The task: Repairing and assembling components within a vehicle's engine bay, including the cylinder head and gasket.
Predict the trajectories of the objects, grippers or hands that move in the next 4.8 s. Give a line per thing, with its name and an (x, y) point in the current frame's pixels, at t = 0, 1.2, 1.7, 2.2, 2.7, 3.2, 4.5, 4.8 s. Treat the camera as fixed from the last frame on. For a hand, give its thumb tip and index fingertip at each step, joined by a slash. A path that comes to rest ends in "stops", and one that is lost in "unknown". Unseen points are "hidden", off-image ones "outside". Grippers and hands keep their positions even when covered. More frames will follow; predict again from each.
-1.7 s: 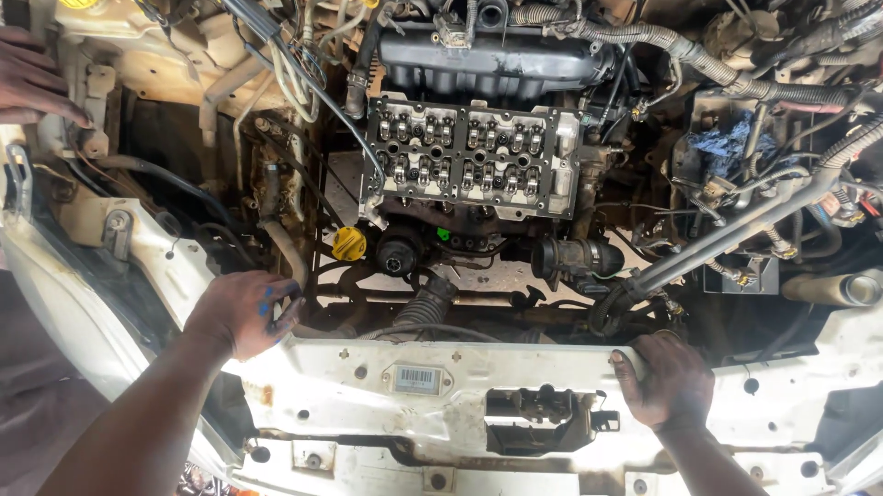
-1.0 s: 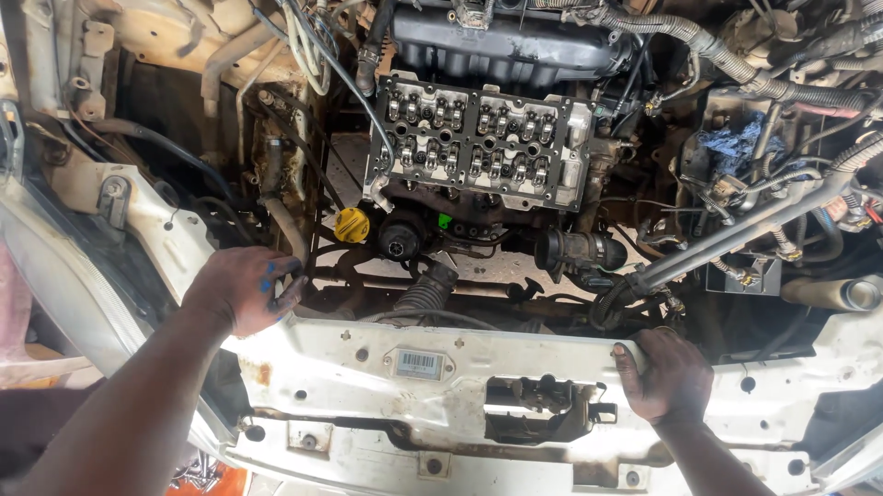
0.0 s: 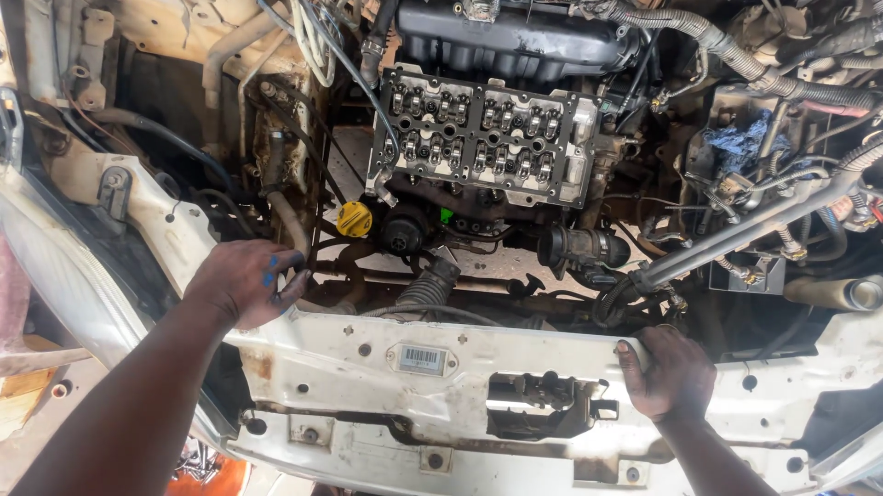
left hand: (304, 273)/(295, 261) (305, 272)/(295, 252) (305, 276)/(296, 262) (306, 275)/(297, 260) (307, 275)/(298, 260) (361, 267)/(364, 250) (478, 149)/(475, 114) (480, 155)/(478, 114)
right hand: (621, 342)/(642, 346) (621, 338)/(642, 344) (623, 338)/(642, 343) (623, 338)/(641, 343) (624, 338)/(642, 343) (629, 343)/(647, 340) (542, 141)/(547, 120) (631, 93)/(654, 85)

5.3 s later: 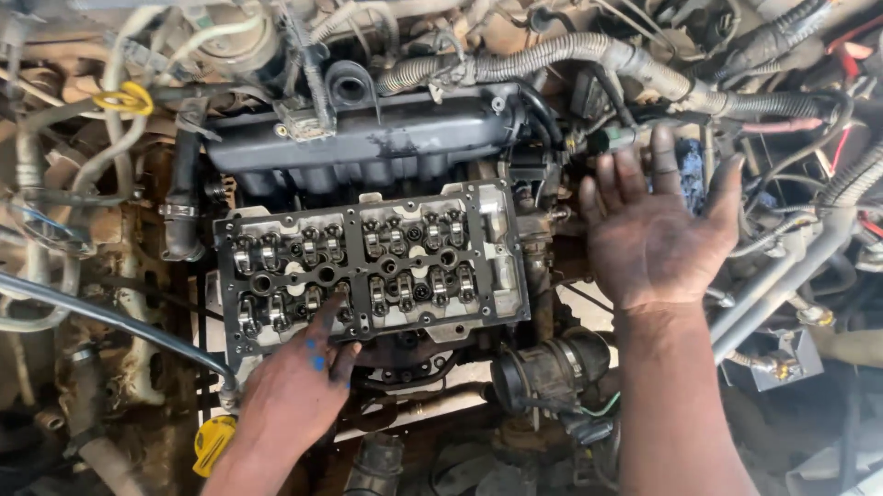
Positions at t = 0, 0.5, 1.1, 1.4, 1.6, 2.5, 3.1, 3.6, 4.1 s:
corrugated wiring harness with connectors: (704, 99) (704, 99) (684, 123) (663, 107) (699, 121) (552, 48) (546, 18) (649, 85) (608, 164)
left hand: (352, 351)/(331, 293) (347, 356)/(325, 293) (347, 359)/(324, 295) (349, 359)/(325, 292) (349, 357)/(325, 289) (367, 347)/(360, 335) unknown
right hand: (734, 161)/(645, 134) (585, 231)/(603, 218) (638, 188)/(627, 199) (726, 178)/(774, 125) (628, 211)/(651, 199) (361, 172)/(393, 144) (395, 39)/(429, 35) (442, 116)/(483, 107) (424, 166)/(454, 120)

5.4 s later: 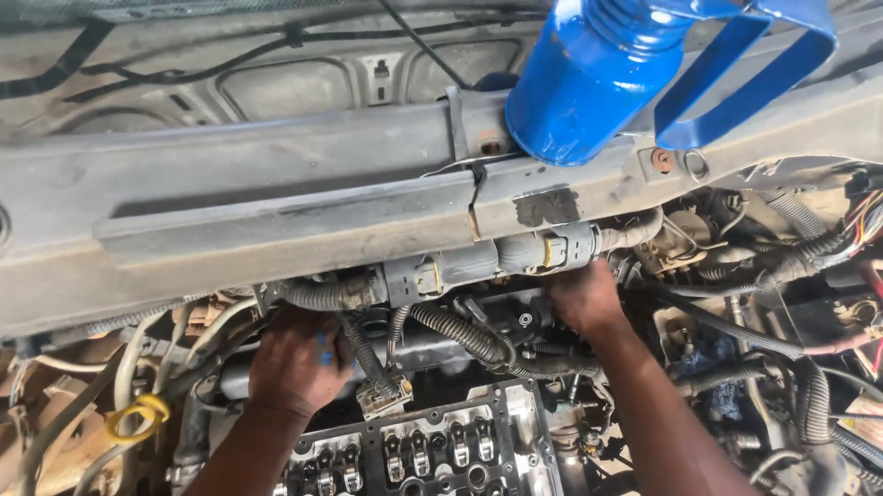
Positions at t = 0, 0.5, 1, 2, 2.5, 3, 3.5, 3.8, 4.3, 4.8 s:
left hand: (341, 336)/(333, 325) (346, 340)/(324, 326) (329, 338)/(315, 320) (329, 343)/(322, 332) (327, 334)/(316, 322) (329, 329)/(322, 326) (342, 336)/(337, 332) (353, 338)/(346, 330) (340, 341)/(335, 327) (339, 338)/(333, 323)
right hand: (546, 258)/(550, 244) (578, 304)/(586, 285) (572, 298)/(583, 275) (551, 270)/(553, 259) (537, 265)/(531, 277) (556, 267)/(540, 245) (582, 280)/(600, 276) (608, 253)/(624, 269) (588, 284)/(589, 275) (592, 300)/(587, 295)

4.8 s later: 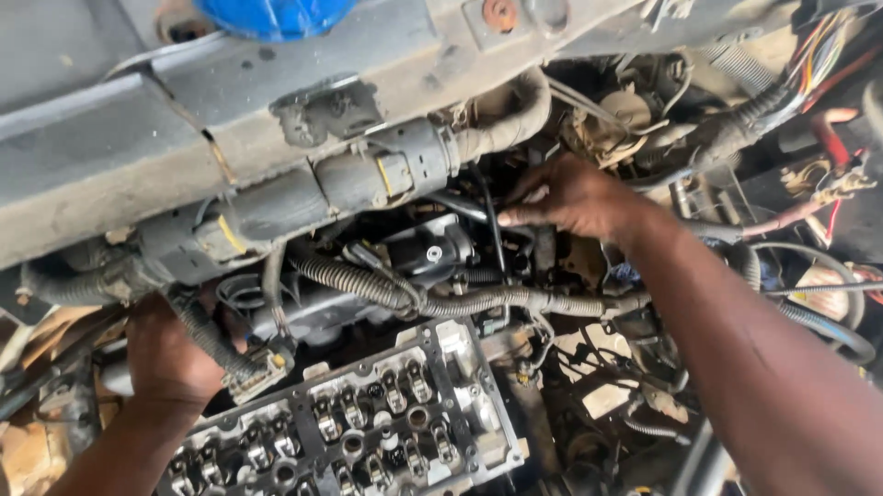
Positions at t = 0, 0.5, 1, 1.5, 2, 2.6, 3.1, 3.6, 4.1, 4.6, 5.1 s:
left hand: (228, 317)/(217, 302) (234, 328)/(224, 317) (249, 324)/(231, 311) (253, 330)/(240, 333) (252, 332)/(236, 323) (263, 334)/(245, 323) (258, 333)/(239, 314) (254, 335)/(236, 309) (246, 326)/(238, 305) (262, 331)/(241, 314) (274, 332)/(245, 313)
right hand: (498, 215)/(499, 210) (475, 222)/(478, 220) (488, 176)/(492, 189) (518, 168)/(559, 166) (510, 268)/(510, 220) (521, 247)/(540, 225) (511, 253)/(508, 197) (481, 233)/(500, 198) (523, 190)/(527, 187) (514, 180)/(548, 175) (494, 254)/(520, 214)

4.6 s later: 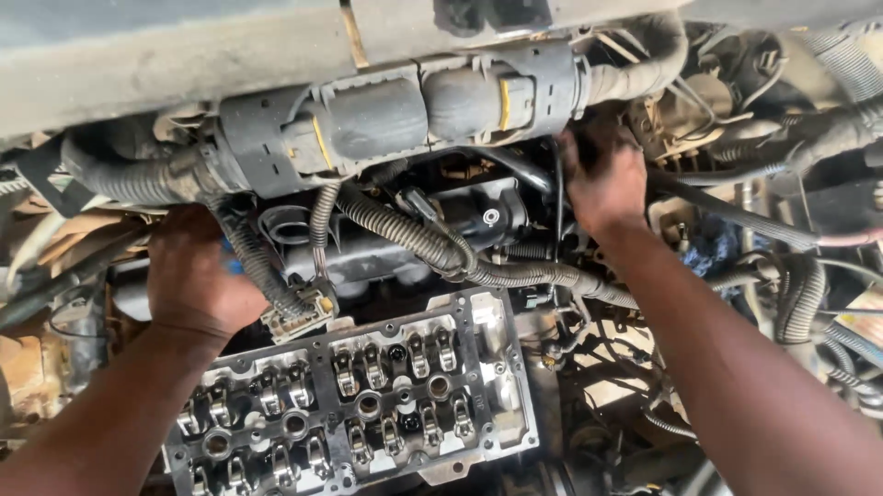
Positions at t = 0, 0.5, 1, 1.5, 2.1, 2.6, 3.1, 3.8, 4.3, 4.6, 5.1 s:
left hand: (276, 239)/(257, 216) (289, 242)/(261, 215) (281, 240)/(262, 224) (274, 231)/(256, 209) (276, 228)/(250, 198) (268, 231)/(257, 197) (277, 235)/(261, 203) (254, 216)/(239, 183) (221, 190)/(222, 152) (219, 325)/(175, 246) outside
right hand: (572, 134)/(607, 138) (537, 208)/(577, 170) (583, 207)/(584, 196) (558, 188)/(574, 148) (554, 170)/(581, 106) (556, 133)/(565, 129) (568, 108)/(611, 102) outside/(772, 491) unknown

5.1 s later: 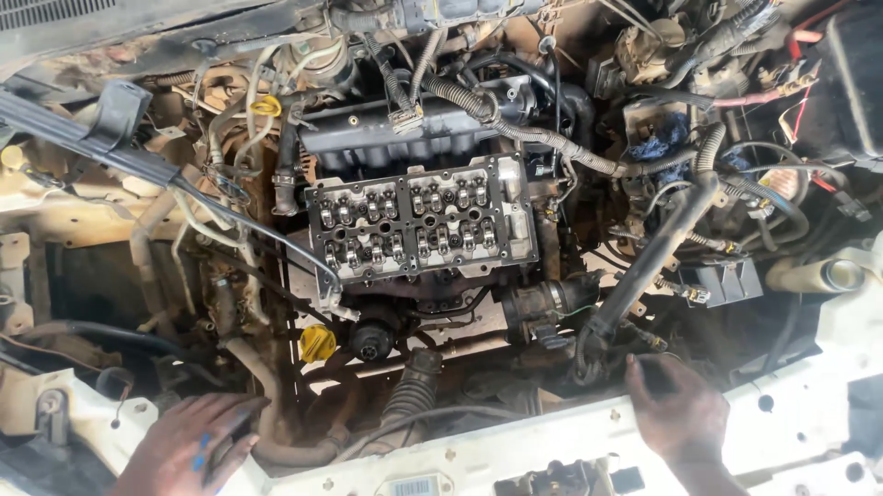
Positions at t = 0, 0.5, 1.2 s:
left hand: (248, 440)/(253, 396) (242, 440)/(246, 414) (242, 448)/(240, 422)

